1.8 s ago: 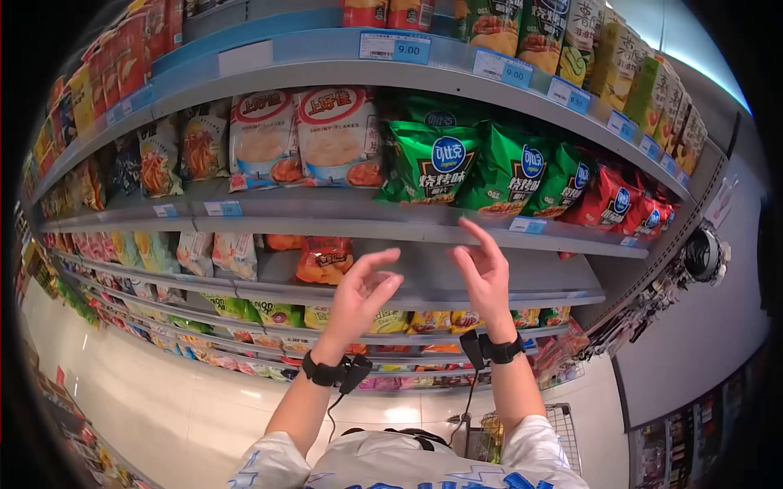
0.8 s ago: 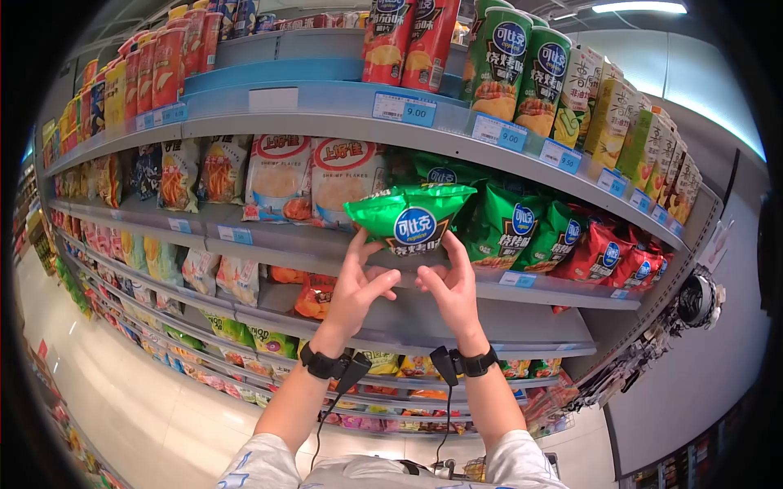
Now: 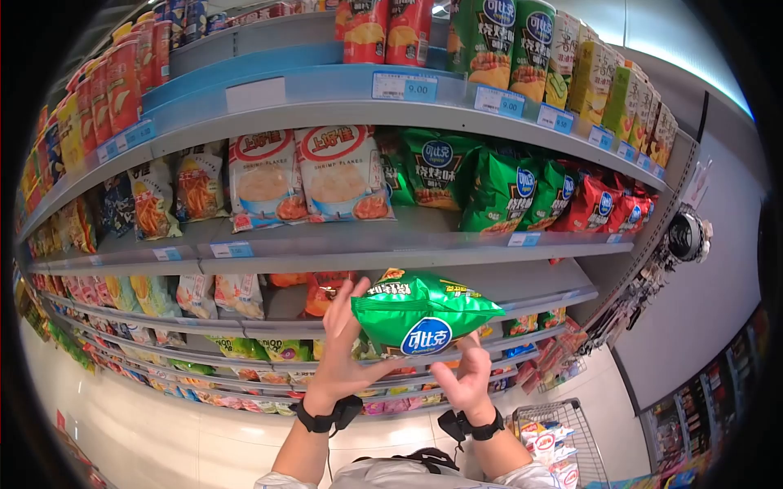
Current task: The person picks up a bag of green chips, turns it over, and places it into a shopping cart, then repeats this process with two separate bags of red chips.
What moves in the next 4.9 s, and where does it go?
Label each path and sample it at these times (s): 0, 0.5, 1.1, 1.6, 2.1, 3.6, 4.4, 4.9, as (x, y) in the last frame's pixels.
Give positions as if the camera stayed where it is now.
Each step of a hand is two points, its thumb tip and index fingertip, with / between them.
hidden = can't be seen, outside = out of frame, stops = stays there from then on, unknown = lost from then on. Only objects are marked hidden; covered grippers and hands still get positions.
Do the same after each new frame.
green bag of chips: (420, 313) (422, 369) (478, 385) (495, 396) (481, 374) (447, 382) (439, 373) (437, 384)
left hand: (396, 356)/(382, 302) (415, 411)/(401, 358) (471, 400)/(464, 386) (483, 409)/(473, 395) (476, 420)/(462, 398) (433, 405)/(417, 383) (448, 408)/(414, 377) (432, 403)/(410, 382)
right hand: (432, 364)/(442, 337) (441, 407)/(451, 379) (499, 403)/(500, 375) (516, 407)/(504, 389) (489, 403)/(493, 379) (467, 398)/(463, 378) (455, 405)/(458, 386) (473, 389)/(486, 360)

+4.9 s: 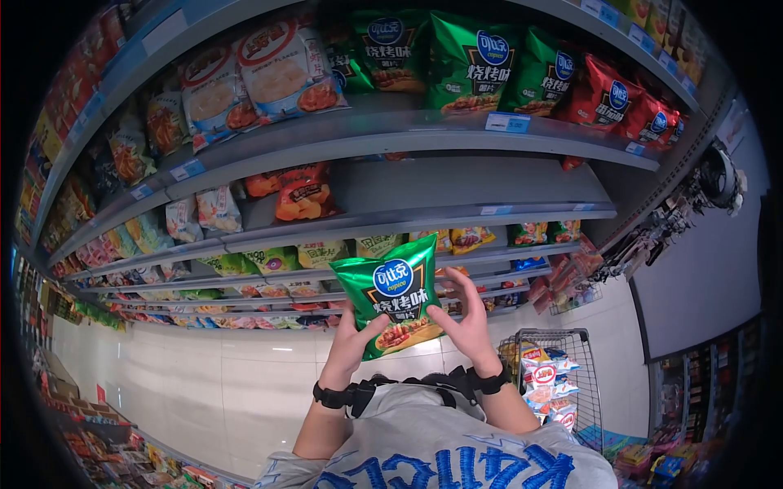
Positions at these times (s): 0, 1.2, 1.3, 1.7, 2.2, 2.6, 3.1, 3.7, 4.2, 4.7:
green bag of chips: (393, 295) (425, 304) (429, 303) (461, 307) (490, 323) (456, 323) (421, 341) (458, 366) (566, 364) (603, 384)
left hand: (385, 317)/(368, 289) (407, 328)/(402, 299) (406, 313)/(389, 280) (422, 312)/(404, 298) (421, 314)/(448, 321) (396, 315)/(412, 316) (403, 358)/(407, 327) (444, 363)/(447, 348) (531, 358)/(529, 348) (580, 376)/(569, 366)
right hand: (436, 304)/(453, 270) (452, 328)/(467, 278) (456, 333)/(475, 273) (480, 333)/(478, 293) (509, 304)/(488, 309) (478, 330)/(475, 303) (439, 378)/(475, 330) (462, 385)/(473, 363) (551, 380)/(550, 361) (581, 399)/(578, 393)

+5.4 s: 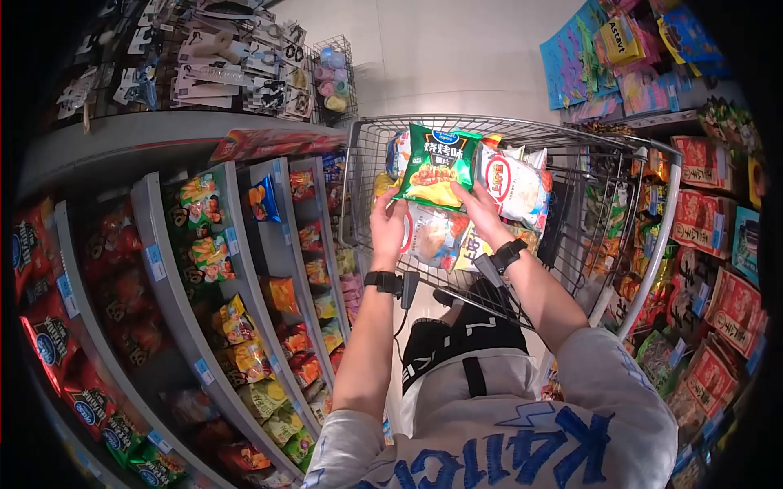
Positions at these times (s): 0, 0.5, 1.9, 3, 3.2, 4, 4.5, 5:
green bag of chips: (438, 166) (429, 167) (424, 200) stops
green bag of chips: (157, 471) (157, 471) (157, 471) (169, 483) outside outside (299, 484) (291, 485)
left hand: (404, 202)/(397, 190) (391, 230)/(367, 205) (258, 459)/(246, 455) outside outside outside outside/(296, 477) outside
right hand: (455, 184)/(453, 179) (449, 193)/(463, 174) (237, 452)/(230, 444) (183, 488)/(158, 475) outside/(168, 488) outside/(246, 476) outside/(301, 476) outside/(294, 480)

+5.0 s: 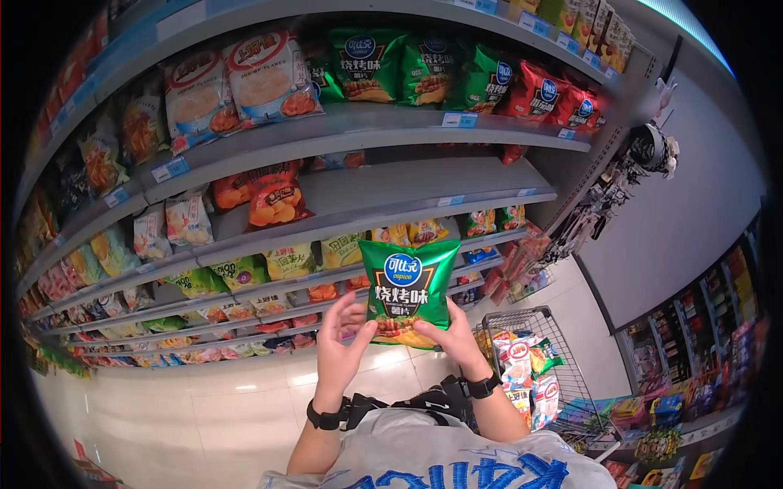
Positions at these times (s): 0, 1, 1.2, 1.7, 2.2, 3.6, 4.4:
green bag of chips: (406, 291) (391, 319) (391, 325) (401, 302) (381, 303) (399, 328) (394, 326)
left hand: (375, 326)/(350, 294) (375, 350)/(374, 328) (376, 358)/(373, 330) (386, 355)/(378, 327) (383, 346)/(360, 313) (385, 351)/(372, 318) (366, 322)/(359, 314)
right hand: (415, 325)/(420, 297) (430, 335)/(440, 297) (418, 353)/(411, 321) (406, 332)/(420, 305) (413, 343)/(413, 317) (422, 352)/(428, 310) (426, 350)/(417, 321)

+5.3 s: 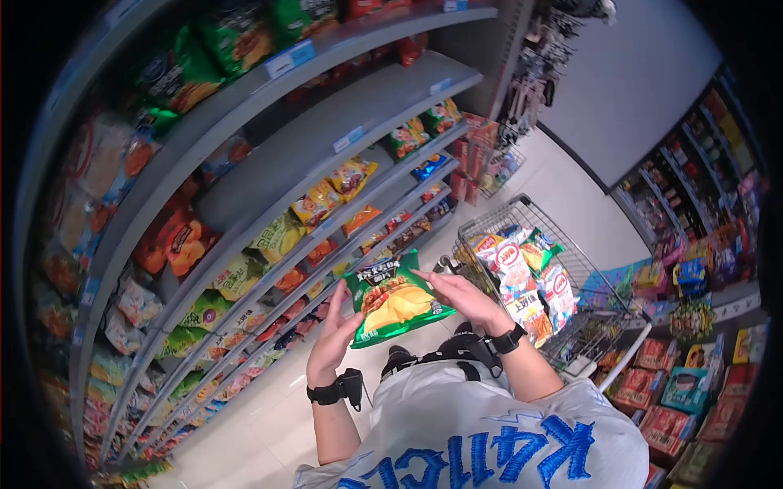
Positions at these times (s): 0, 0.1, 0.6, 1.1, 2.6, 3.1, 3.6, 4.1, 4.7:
green bag of chips: (393, 297) (399, 285) (500, 265) (555, 290) (549, 324) stops
left hand: (355, 312)/(340, 285) (385, 322)/(352, 272) (485, 290)/(467, 252) (549, 296)/(541, 282) (514, 308)/(517, 300) (407, 310)/(405, 298) (336, 286)/(335, 270) (304, 232)/(303, 218) (298, 57)/(285, 48)
right hand: (432, 276)/(416, 277) (446, 281)/(432, 267) (523, 294)/(519, 272) (568, 310)/(560, 306) (523, 327)/(531, 318) (423, 320)/(436, 289) (357, 270)/(357, 233) (318, 194)/(316, 159) (336, 26)/outside

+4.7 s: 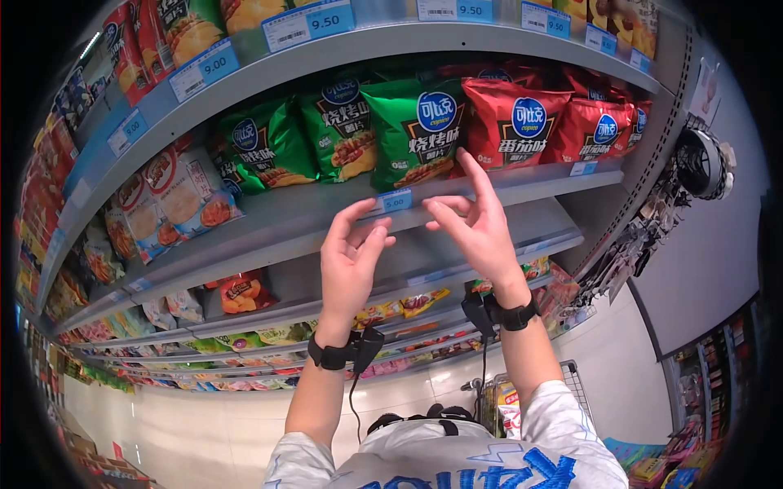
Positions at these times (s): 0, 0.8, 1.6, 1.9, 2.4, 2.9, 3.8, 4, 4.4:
green bag of chips: (417, 132) (376, 143) (287, 303) (319, 374) (333, 413) (401, 435) (387, 432) (376, 426) (393, 433)
left hand: (383, 230)/(376, 204) (376, 217)/(328, 172) (287, 348)/(244, 302) (307, 402)/(293, 352) (319, 431)/(314, 390) (382, 455)/(373, 408) (381, 457)/(358, 421) (382, 453)/(352, 415) (380, 451)/(364, 413)
right hand: (437, 205)/(463, 155) (408, 215)/(439, 139) (330, 376)/(349, 316) (320, 416)/(345, 367) (331, 442)/(358, 408) (408, 450)/(430, 418) (413, 456)/(430, 414) (407, 464)/(417, 431) (426, 455)/(457, 404)

